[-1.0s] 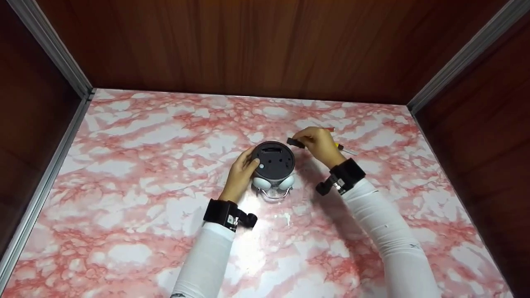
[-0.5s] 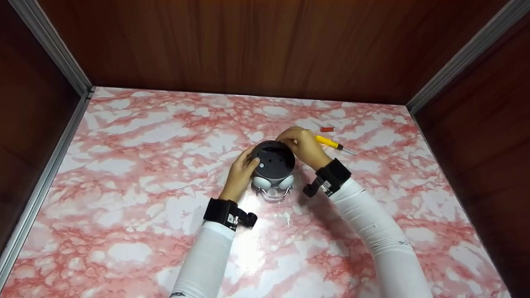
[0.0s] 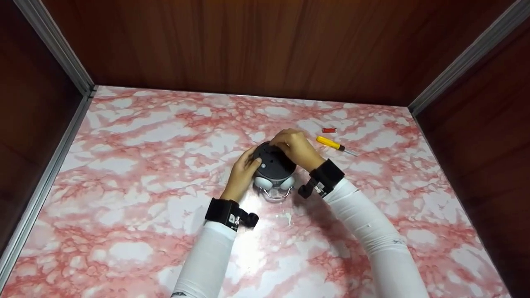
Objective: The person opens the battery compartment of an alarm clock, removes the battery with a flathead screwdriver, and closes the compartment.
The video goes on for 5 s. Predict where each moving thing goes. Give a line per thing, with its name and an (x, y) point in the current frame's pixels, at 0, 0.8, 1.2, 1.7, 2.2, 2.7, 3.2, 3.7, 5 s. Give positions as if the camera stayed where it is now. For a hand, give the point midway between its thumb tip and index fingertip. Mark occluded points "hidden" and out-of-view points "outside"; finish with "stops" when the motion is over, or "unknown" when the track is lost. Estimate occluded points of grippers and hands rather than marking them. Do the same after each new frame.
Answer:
right hand: (277, 141) (275, 142) (276, 143) (276, 143) (276, 144) (275, 150) (275, 154) (277, 153) (292, 156)

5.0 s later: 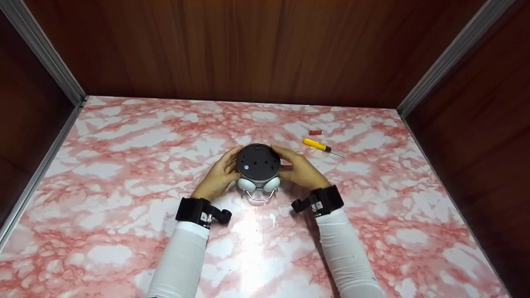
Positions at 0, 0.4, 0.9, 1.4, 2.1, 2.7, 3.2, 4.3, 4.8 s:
white twin-bell alarm clock: (258, 168) (261, 167) (260, 165) (259, 162) (258, 157) stops
left hand: (246, 159) (247, 158) (248, 152) (244, 157) (246, 149) (244, 146) (245, 151) stops

